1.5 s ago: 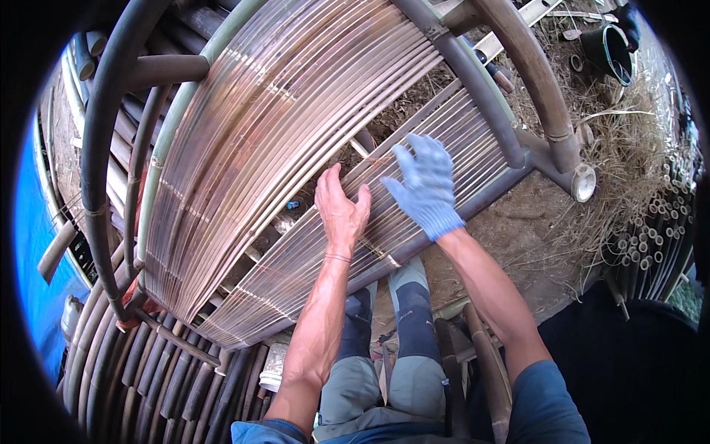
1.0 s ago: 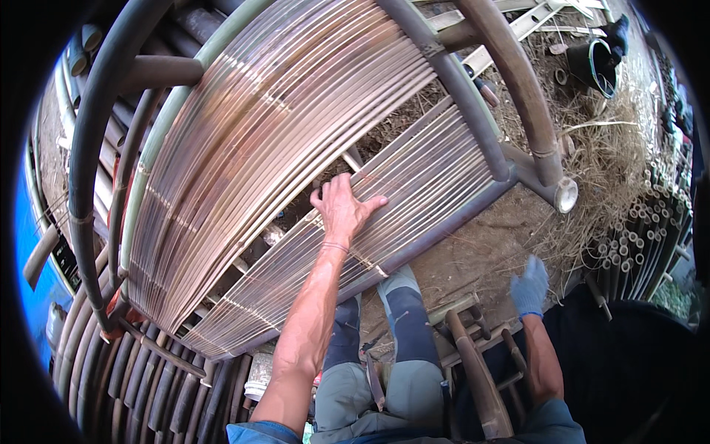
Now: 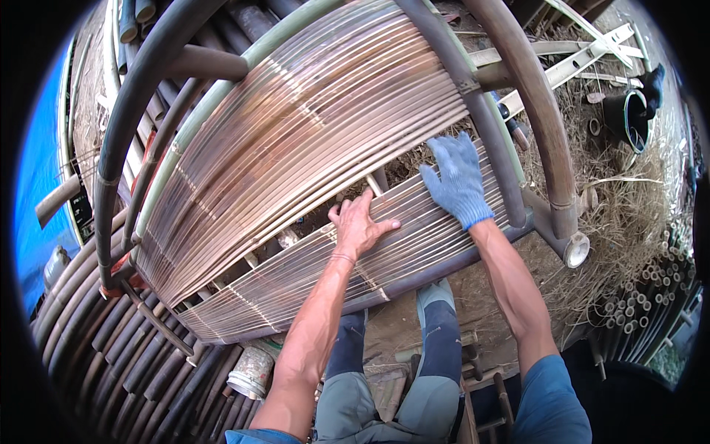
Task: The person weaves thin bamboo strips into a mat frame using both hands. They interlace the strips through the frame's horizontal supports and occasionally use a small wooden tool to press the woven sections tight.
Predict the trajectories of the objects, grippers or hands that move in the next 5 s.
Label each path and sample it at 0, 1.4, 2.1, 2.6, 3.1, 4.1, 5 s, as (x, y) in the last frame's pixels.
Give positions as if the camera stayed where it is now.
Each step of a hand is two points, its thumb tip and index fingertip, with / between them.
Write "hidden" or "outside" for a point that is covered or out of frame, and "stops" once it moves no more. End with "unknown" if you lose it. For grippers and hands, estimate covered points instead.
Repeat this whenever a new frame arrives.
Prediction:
thin pale bamboo strip: (266, 236) (266, 236) (266, 236) (266, 236) (260, 247) (288, 242) (276, 260)
left hand: (400, 226)/(374, 194) (410, 224)/(386, 205) (336, 231)/(315, 219) (283, 245)/(291, 244) (269, 261)/(256, 255) (265, 262)/(257, 255) (280, 262)/(275, 256)
right hand: (421, 163)/(428, 155) (406, 259)/(409, 259) (485, 222)/(482, 225) (535, 310)/(546, 297) (415, 165)/(412, 143) (402, 174)/(413, 164) (434, 160)/(440, 147)

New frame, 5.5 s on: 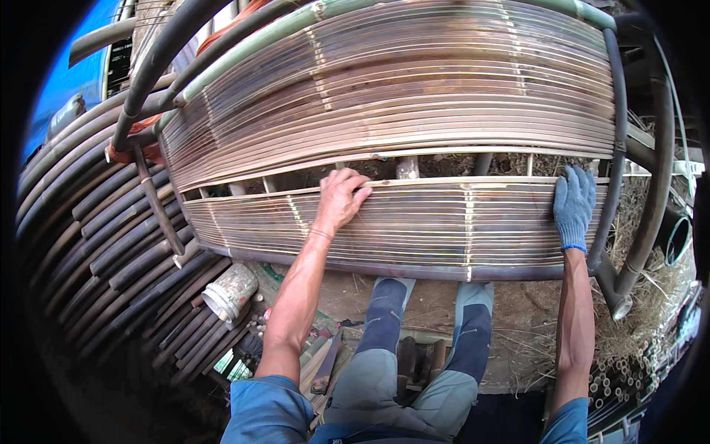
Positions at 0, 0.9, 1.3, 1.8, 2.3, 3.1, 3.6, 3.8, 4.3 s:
thin pale bamboo strip: (372, 183) (386, 179) (386, 182) (393, 177) (368, 185) (383, 186) (373, 185) (376, 182) (382, 184)
left hand: (370, 190)/(366, 180) (337, 188)/(336, 182) (320, 194)/(317, 189) (345, 190)/(345, 178) (357, 188)/(357, 184) (351, 188)/(351, 185) (365, 186)/(364, 183) (369, 186)/(368, 182) (374, 186)/(373, 181)
right hand: (563, 180)/(569, 168) (556, 171)/(569, 166) (551, 174)/(561, 168) (566, 174)/(580, 163) (579, 175)/(589, 165) (571, 177)/(575, 173) (582, 176)/(587, 169) (584, 178)/(591, 171) (587, 179)/(591, 174)

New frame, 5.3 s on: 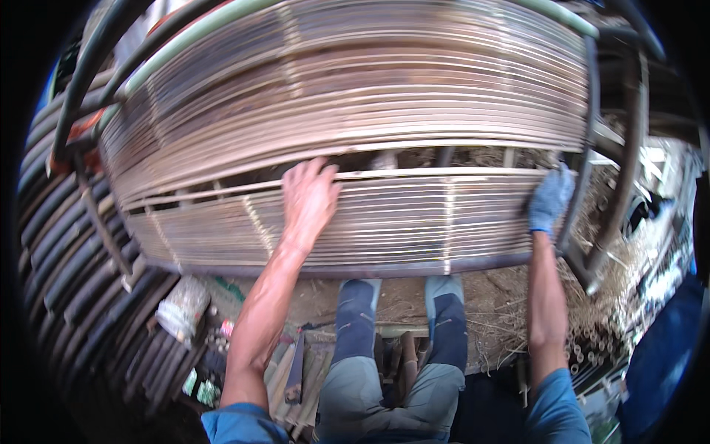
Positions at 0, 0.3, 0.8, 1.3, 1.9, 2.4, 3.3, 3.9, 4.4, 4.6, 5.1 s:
thin pale bamboo strip: (349, 175) (373, 175) (366, 178) (368, 176) (357, 177) (372, 176) (339, 177) (337, 181) (354, 177) (356, 177) (369, 178)
left hand: (339, 185)/(334, 168) (481, 175)/(473, 159) (485, 180)/(476, 165) (498, 189)/(478, 171) (480, 159)/(466, 155) (483, 162)/(480, 168) (499, 182)/(484, 175) (502, 182)/(490, 173) (494, 196)/(485, 159) (490, 197)/(482, 168) (502, 193)/(487, 168)
right hand: (550, 172)/(560, 163) (503, 206)/(515, 200) (515, 208)/(520, 206) (485, 230)/(490, 230) (496, 161)/(495, 163) (588, 198)/(587, 187) (532, 229)/(550, 212) (509, 187)/(515, 190) (524, 207)/(520, 210) (574, 177)/(558, 177) (495, 246)/(497, 243)

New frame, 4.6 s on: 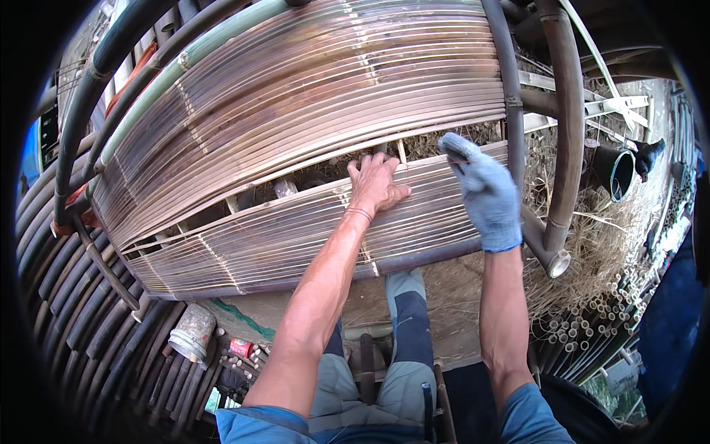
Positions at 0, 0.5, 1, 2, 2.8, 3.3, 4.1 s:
thin pale bamboo strip: (272, 203) (275, 203) (257, 204) (237, 212) (258, 206) (233, 216) (253, 213)
left hand: (408, 193)/(397, 165) (417, 187)/(398, 165) (414, 183)/(391, 152) (214, 214)/(220, 203) (252, 200)/(256, 201) (240, 227)/(242, 223) (255, 237)/(243, 200)
right hand: (474, 154)/(454, 159) (400, 245)/(402, 242) (485, 212)/(480, 223) (314, 270)/(324, 270) (258, 198)/(269, 197) (238, 224)/(230, 216) (353, 325)/(366, 316)

